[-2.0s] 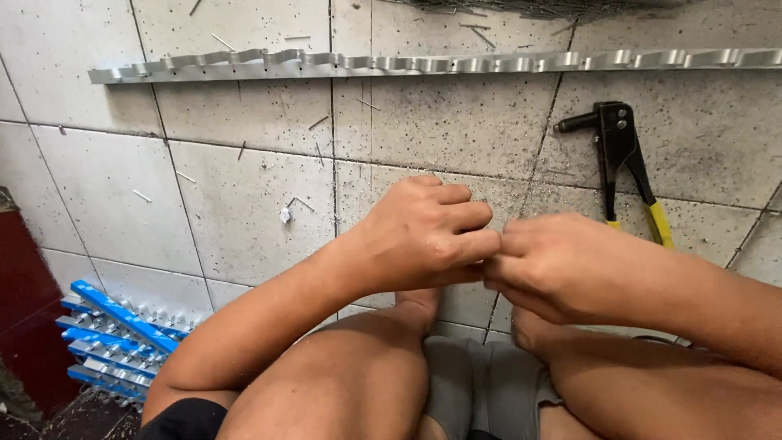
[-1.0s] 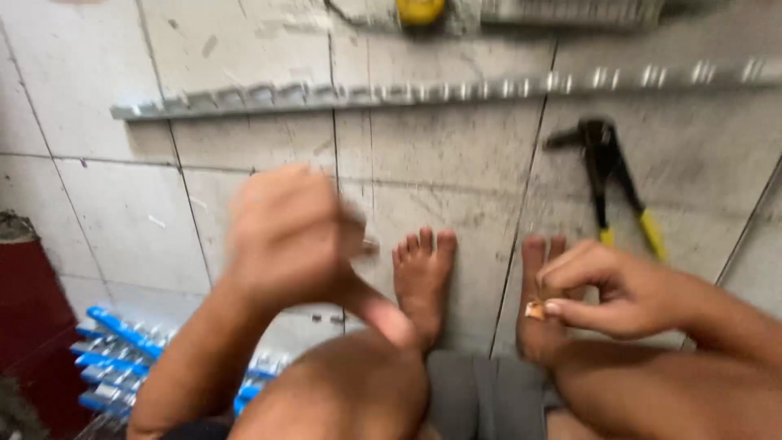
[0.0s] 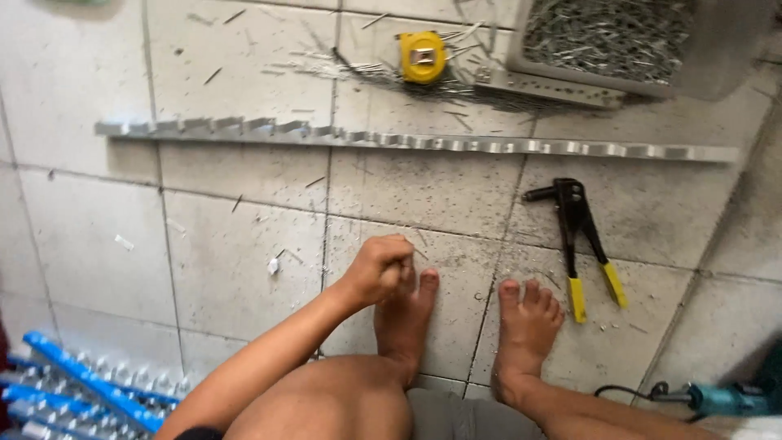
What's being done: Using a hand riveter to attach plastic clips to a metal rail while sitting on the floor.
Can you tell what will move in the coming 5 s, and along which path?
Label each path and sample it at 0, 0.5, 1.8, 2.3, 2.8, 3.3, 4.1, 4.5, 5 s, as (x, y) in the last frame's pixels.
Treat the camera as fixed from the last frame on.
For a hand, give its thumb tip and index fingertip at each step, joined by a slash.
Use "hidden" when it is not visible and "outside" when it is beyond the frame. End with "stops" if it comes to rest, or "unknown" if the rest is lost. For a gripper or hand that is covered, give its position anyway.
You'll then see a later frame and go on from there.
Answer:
black hand riveter with yellow grips: (579, 232) (562, 232) (372, 224) (421, 251) (412, 251) (551, 211) (573, 242) (594, 225) (597, 224)
left hand: (398, 257)/(397, 280) (477, 276)/(477, 246) (414, 235)/(392, 203) (481, 253)/(455, 231) (481, 239)/(457, 221) (620, 219)/(557, 204) (497, 164)/(494, 163) (494, 168)/(489, 163) (560, 243)/(549, 225)
right hand: (455, 318)/(494, 257) (526, 248)/(540, 215) (629, 25)/(622, 6) (517, 225)/(505, 218) (502, 234)/(490, 205) (500, 268)/(515, 278) (559, 290)/(575, 293) (597, 260)/(619, 268) (585, 264)/(602, 281)

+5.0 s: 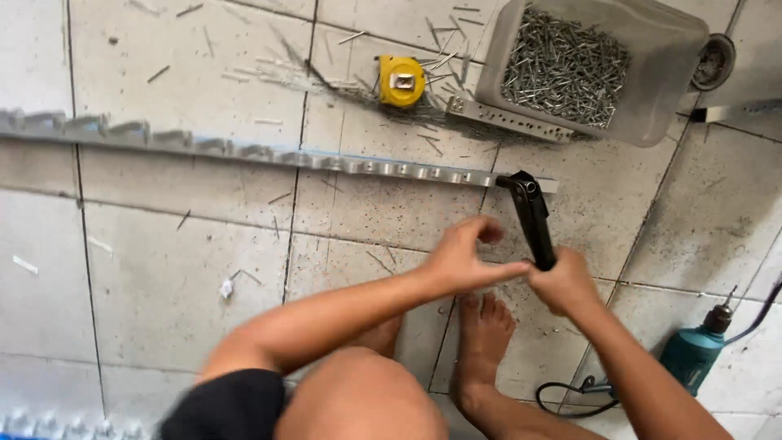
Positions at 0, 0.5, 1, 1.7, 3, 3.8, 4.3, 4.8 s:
black hand riveter with yellow grips: (536, 232) (523, 254) (522, 251) (516, 249) (470, 240) (472, 249) (478, 266) (481, 267)
silver blind rivet: hidden hidden hidden hidden hidden hidden (502, 236) (487, 243)
left hand: (517, 251)/(501, 235) (523, 196)/(531, 220) (523, 190)/(532, 219) (513, 194)/(529, 226) (468, 250)/(459, 237) (467, 247)/(462, 236) (474, 265)/(469, 244) (472, 262)/(466, 250)
right hand: (525, 267)/(539, 280) (501, 305)/(524, 292) (507, 310)/(526, 294) (499, 295)/(512, 298) (529, 170)/(534, 147) (569, 70)/(568, 43) (522, 245)/(512, 238) (502, 254)/(486, 241)

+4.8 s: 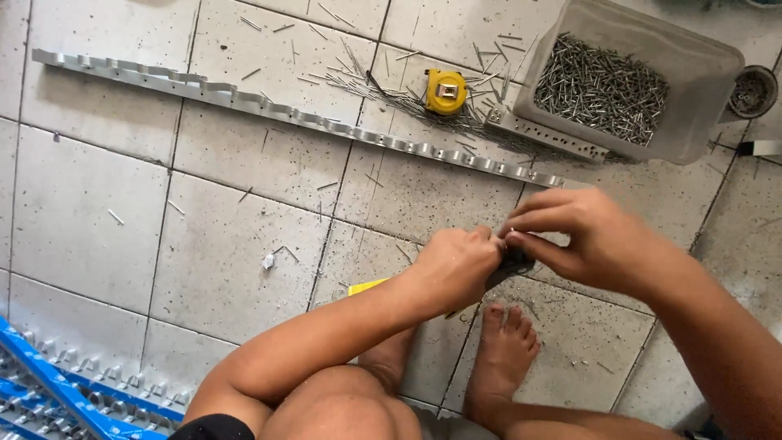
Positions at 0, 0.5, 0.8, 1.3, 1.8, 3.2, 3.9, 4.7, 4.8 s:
black hand riveter with yellow grips: (499, 269) (564, 248) (543, 242) (530, 235) (540, 236) (555, 237) (528, 218) (493, 261) (493, 264)
silver blind rivet: (503, 236) (572, 182) hidden hidden hidden hidden hidden hidden hidden
left hand: (491, 263)/(487, 250) (602, 259)/(562, 232) (554, 203)/(550, 223) (540, 190)/(545, 211) (537, 178)/(554, 211) (539, 188)/(559, 213) (534, 246)/(534, 213) (478, 286)/(470, 252) (476, 286)/(469, 251)
right hand: (516, 248)/(503, 233) (507, 313)/(505, 296) (523, 298)/(524, 284) (522, 284)/(527, 281) (530, 279)/(541, 286) (542, 286)/(554, 292) (620, 219)/(624, 229) (603, 118)/(600, 106) (604, 120)/(605, 114)

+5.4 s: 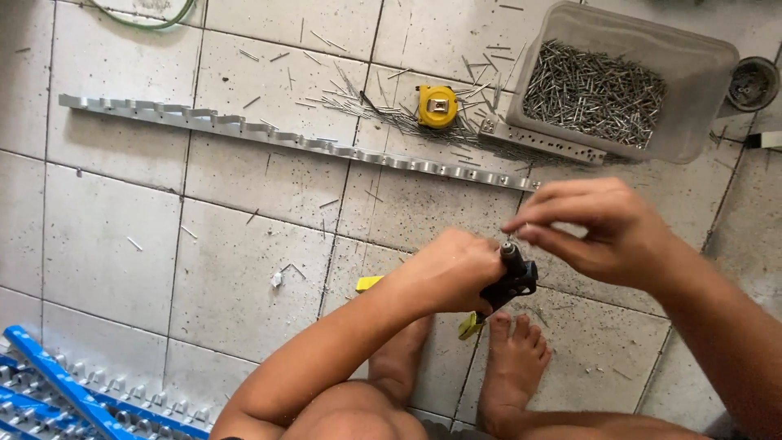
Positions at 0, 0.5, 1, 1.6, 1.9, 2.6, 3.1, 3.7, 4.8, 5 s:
black hand riveter with yellow grips: (501, 287) (509, 291) (512, 296) (515, 247) (529, 243) (528, 238) (529, 239) (527, 233) (532, 249) (536, 246)
left hand: (480, 300)/(484, 273) (485, 296)/(486, 283) (504, 296)/(502, 280) (520, 193)/(518, 213) (512, 190)/(527, 209) (511, 191)/(526, 206) (504, 192)/(525, 207) (510, 179)/(534, 212) (505, 188)/(535, 218) (507, 181)/(542, 213)
right hand: (522, 245)/(510, 235) (511, 246)/(505, 243) (537, 247)/(524, 238) (505, 309)/(520, 300) (544, 306)/(549, 293) (546, 301)/(541, 285) (549, 295)/(539, 275) (530, 294)/(543, 292) (536, 315)/(551, 288) (529, 296)/(549, 286)

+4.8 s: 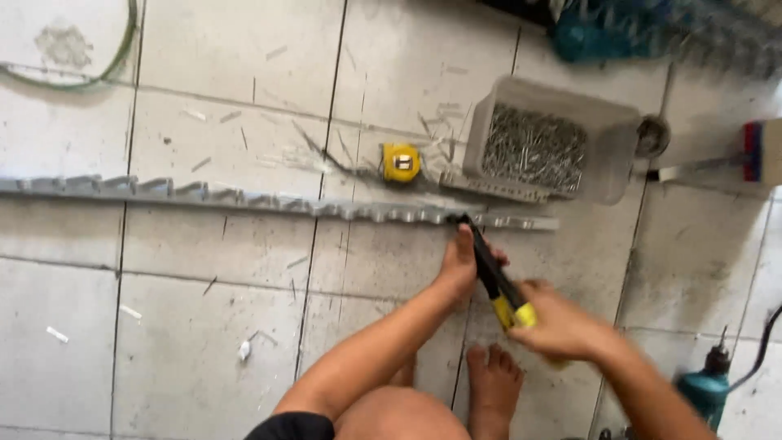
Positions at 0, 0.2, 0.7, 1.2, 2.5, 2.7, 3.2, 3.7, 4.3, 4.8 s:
black hand riveter with yellow grips: (492, 275) (495, 271) (498, 275) (448, 277) (475, 291) (485, 266) (476, 264) (489, 259) (492, 264) (494, 266)
long metal rail with clips: (281, 204) (281, 204) (281, 204) (281, 204) (281, 204) (281, 204) (281, 204) (301, 201) stops
left hand: (461, 223)/(488, 247) (462, 216)/(494, 241) (495, 238)/(496, 247) (459, 307)/(450, 273) (496, 334)/(473, 283) (505, 235)/(491, 243) (469, 221)/(475, 245) (461, 224)/(482, 236) (473, 218)/(492, 242) (467, 219)/(491, 241)
right hand: (508, 335)/(513, 308) (498, 319)/(511, 307) (511, 326)/(519, 323) (505, 148)/(501, 138) (498, 285)/(474, 240) (466, 347)/(474, 312) (482, 321)/(489, 314) (503, 308)/(520, 291) (507, 328)/(522, 321) (505, 328)/(513, 321)

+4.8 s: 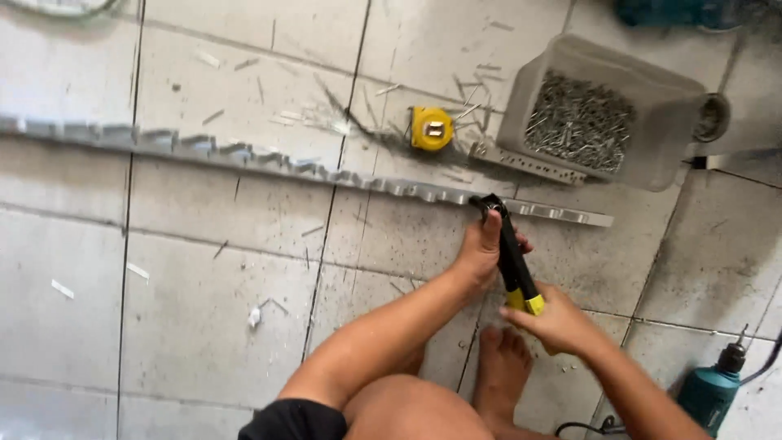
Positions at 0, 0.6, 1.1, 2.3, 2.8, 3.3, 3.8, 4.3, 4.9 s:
black hand riveter with yellow grips: (511, 259) (511, 266) (527, 267) (480, 309) (492, 306) (492, 299) (491, 256) (495, 253) (501, 260)
long metal rail with clips: (318, 172) (326, 176) (331, 173) stops
silver blind rivet: hidden hidden hidden hidden (508, 242) (487, 242) hidden hidden hidden
left hand: (490, 208)/(511, 233) (490, 210)/(511, 235) (543, 274)/(530, 255) (484, 343)/(477, 312) (476, 334)/(472, 300) (497, 333)/(481, 294) (457, 234)/(448, 218) (440, 239)/(438, 209) (475, 199)/(492, 224)
right hand: (514, 323)/(523, 316) (499, 314)/(513, 306) (537, 333)/(553, 343) (530, 128)/(523, 120) (515, 244)/(507, 218) (508, 304)/(491, 229) (482, 322)/(482, 297) (504, 309)/(504, 294) (512, 318)/(519, 305)

